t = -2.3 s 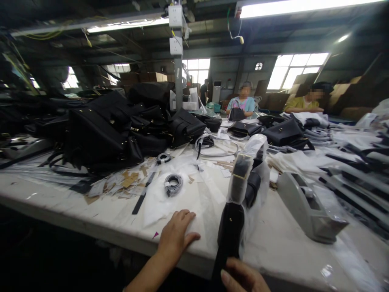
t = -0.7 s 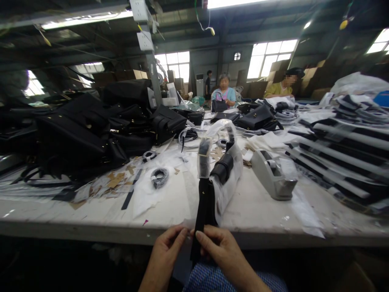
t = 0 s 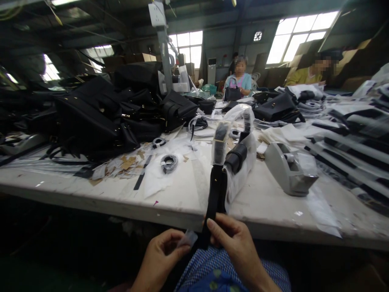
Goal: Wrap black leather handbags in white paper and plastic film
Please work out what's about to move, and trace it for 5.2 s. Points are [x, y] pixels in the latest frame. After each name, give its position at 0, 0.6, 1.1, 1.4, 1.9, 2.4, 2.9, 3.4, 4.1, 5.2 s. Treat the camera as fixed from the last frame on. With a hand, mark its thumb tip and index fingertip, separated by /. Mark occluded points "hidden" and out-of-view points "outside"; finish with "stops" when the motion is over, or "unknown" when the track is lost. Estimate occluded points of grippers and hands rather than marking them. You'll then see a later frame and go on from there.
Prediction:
black handbag in white wrapping: [230, 169] [229, 170] [230, 169] [229, 169] [229, 169] [230, 168] [231, 168] [230, 167] hidden [217, 171]
clear plastic strap sleeve: [188, 239] [192, 252] [193, 252] [196, 251] [202, 234] [205, 213] [204, 217] [204, 213] hidden hidden
left hand: [190, 247]/[188, 244] [195, 258]/[195, 254] [197, 259]/[198, 252] [202, 250]/[202, 240] [206, 211]/[205, 206] [210, 184]/[209, 181] [209, 194]/[205, 191] [214, 194]/[208, 188] unknown
right hand: [207, 220]/[202, 221] [204, 219]/[200, 218] [205, 219]/[201, 219] [206, 219]/[201, 217] [220, 218]/[213, 211] [212, 199]/[207, 195] [212, 193]/[206, 196] [217, 196]/[209, 201] [276, 170]/[273, 163] [264, 189]/[261, 176]

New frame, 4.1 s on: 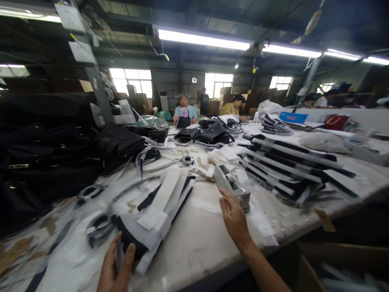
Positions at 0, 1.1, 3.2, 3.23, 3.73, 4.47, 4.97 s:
long clear plastic film strip: hidden hidden hidden hidden [173, 171] [186, 176] [206, 187]
right hand: [221, 198]/[218, 189] [216, 222]/[212, 206] [199, 232]/[190, 221] [199, 232]/[190, 221] [178, 188]/[178, 188] [179, 192]/[177, 188] [182, 193]/[181, 194]

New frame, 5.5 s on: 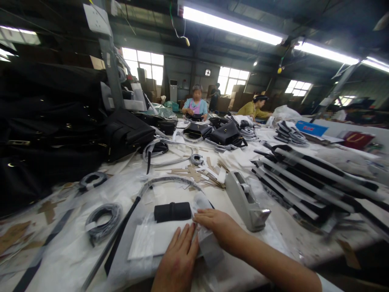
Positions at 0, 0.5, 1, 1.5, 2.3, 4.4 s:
black handbag in white wrapping: [170, 231] [171, 236] [172, 238] [175, 241] stops
long clear plastic film strip: [208, 243] outside [209, 269] [208, 270] [204, 280] outside
left hand: [183, 251]/[199, 233] [191, 251]/[203, 233] [190, 254]/[202, 229] [187, 255]/[204, 228] [188, 250]/[200, 222] [195, 275]/[212, 257]
right hand: [205, 228]/[191, 220] [211, 270]/[200, 263] outside/[219, 270] outside/[210, 285] outside unknown

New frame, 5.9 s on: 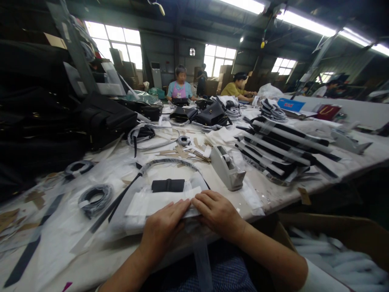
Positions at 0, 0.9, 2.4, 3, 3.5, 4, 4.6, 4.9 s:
long clear plastic film strip: [198, 239] [200, 240] [201, 254] [195, 216] [191, 199] [194, 196] stops
left hand: [179, 215]/[191, 201] [184, 218]/[191, 207] [183, 227]/[195, 216] [185, 227]/[194, 217] [186, 225]/[187, 208] [188, 224]/[195, 216] [193, 224]/[194, 210] [196, 226]/[195, 209]
right hand: [193, 214]/[191, 202] [196, 211]/[194, 207] [200, 254]/[194, 253] [198, 224]/[190, 224] [189, 208]/[198, 208] [190, 200]/[196, 202] [190, 195]/[193, 191] [189, 192]/[194, 186]

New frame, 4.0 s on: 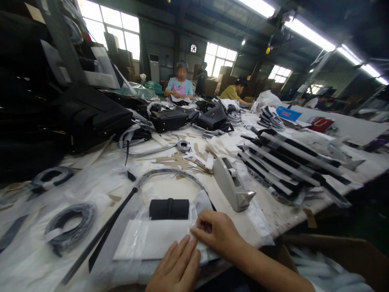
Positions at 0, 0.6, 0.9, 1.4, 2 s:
left hand: [192, 266]/[200, 253] [198, 266]/[199, 244] [201, 268]/[200, 242] [189, 268]/[201, 242] [190, 264]/[200, 241]
right hand: [194, 229]/[200, 232] [193, 220]/[196, 215] [191, 215]/[197, 208] [199, 203]/[198, 195] [194, 226]/[191, 212]

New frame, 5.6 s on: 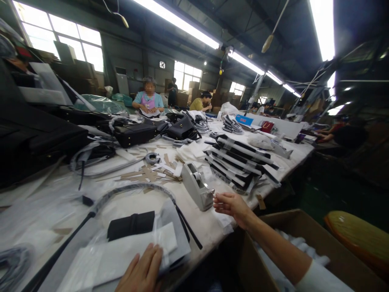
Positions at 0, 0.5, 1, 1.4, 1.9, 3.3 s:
small piece of clear tape: [213, 195] [214, 200] [215, 200] [216, 207] [203, 241] [158, 244]
right hand: [214, 194]/[215, 199] [215, 197]/[216, 202] [215, 198]/[217, 201] [216, 205]/[219, 209] [214, 242]/[200, 241] [157, 241]/[160, 236]

